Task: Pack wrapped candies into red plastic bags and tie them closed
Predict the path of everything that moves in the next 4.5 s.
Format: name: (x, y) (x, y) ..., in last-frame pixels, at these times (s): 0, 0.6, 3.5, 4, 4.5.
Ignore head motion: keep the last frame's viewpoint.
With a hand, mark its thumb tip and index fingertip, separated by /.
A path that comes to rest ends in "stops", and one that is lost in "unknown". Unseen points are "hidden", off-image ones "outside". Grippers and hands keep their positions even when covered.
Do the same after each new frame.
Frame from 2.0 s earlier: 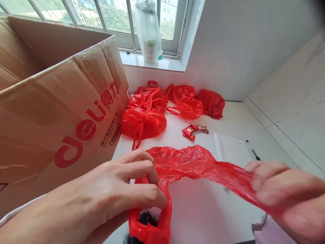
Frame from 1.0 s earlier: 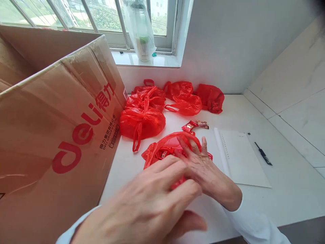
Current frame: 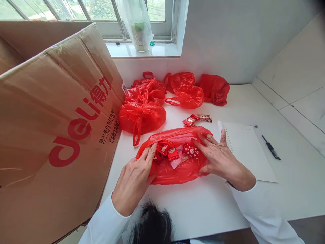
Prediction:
left hand: (147, 169)/(155, 144) (151, 162)/(157, 142) unknown
right hand: (197, 169)/(192, 140) (192, 151)/(187, 147) (163, 152)/(161, 153) (163, 170)/(154, 166) unknown

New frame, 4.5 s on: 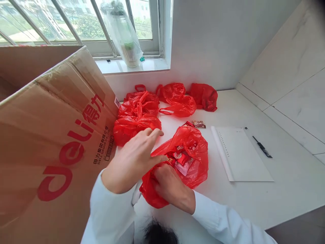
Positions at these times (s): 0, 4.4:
red plastic bag of wrapped candies: (178, 164) (175, 173)
left hand: (167, 157)/(164, 141) (134, 169)/(150, 155)

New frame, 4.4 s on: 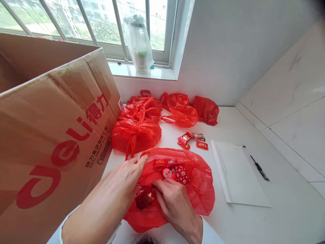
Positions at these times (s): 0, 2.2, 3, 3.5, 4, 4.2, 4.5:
red plastic bag of wrapped candies: (173, 186) (170, 189) (173, 186) (177, 187) (175, 190) stops
left hand: (130, 178)/(149, 163) (133, 185)/(145, 190) (124, 192)/(153, 168) (133, 187)/(153, 163) unknown
right hand: (158, 190)/(151, 191) (177, 174)/(173, 167) (197, 162)/(195, 160) (170, 181)/(162, 176) (174, 180)/(166, 176) (179, 181)/(182, 168) (186, 179)/(184, 173)

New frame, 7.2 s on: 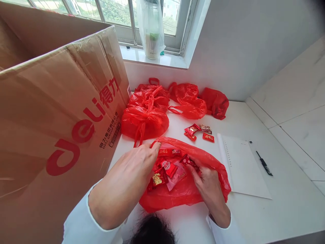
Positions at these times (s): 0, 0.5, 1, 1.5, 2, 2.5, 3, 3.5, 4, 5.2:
red plastic bag of wrapped candies: (183, 175) (182, 175) (181, 175) (180, 176) (180, 174) (181, 174) (181, 174) (180, 175) (180, 175) (178, 169)
right hand: (190, 163)/(187, 157) (171, 172)/(165, 162) (171, 173)/(163, 165) (162, 179)/(156, 169) (183, 158)/(183, 154) (169, 169)/(164, 165) (172, 178)/(168, 166) (172, 171)/(166, 173) (180, 163)/(169, 154) (203, 178)/(188, 161)

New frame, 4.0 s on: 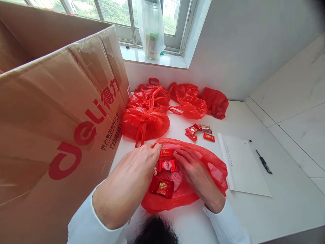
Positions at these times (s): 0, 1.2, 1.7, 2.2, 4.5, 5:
red plastic bag of wrapped candies: (183, 176) (181, 169) (180, 176) (180, 159) hidden (224, 151)
left hand: (148, 164)/(163, 149) (150, 153)/(161, 149) (134, 163)/(147, 159) (142, 129)/(134, 137) unknown
right hand: (182, 163)/(171, 154) (206, 178)/(190, 161) (236, 176)/(220, 164) (241, 152)/(219, 142) unknown

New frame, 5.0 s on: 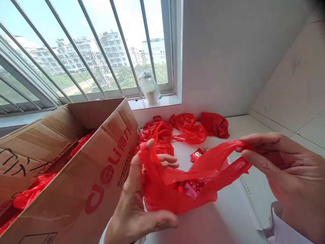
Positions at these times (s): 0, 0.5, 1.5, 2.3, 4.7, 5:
red plastic bag of wrapped candies: (183, 186) (189, 199) (182, 209) (180, 198) hidden (142, 186)
crumpled dark red plastic bag: (214, 125) (214, 125) (214, 125) (214, 125) (209, 157) (196, 177)
loose red plastic bag with handles: (188, 129) (188, 129) (188, 129) (188, 129) (176, 139) (185, 149)
left hand: (179, 222)/(151, 147) (194, 181)/(205, 196) (178, 185)/(183, 199) (153, 192)/(158, 199) unknown
right hand: (242, 154)/(243, 143) (206, 187)/(188, 176) (183, 178)/(171, 179) (196, 163)/(197, 171) (218, 161)/(212, 159) (206, 178)/(203, 168)

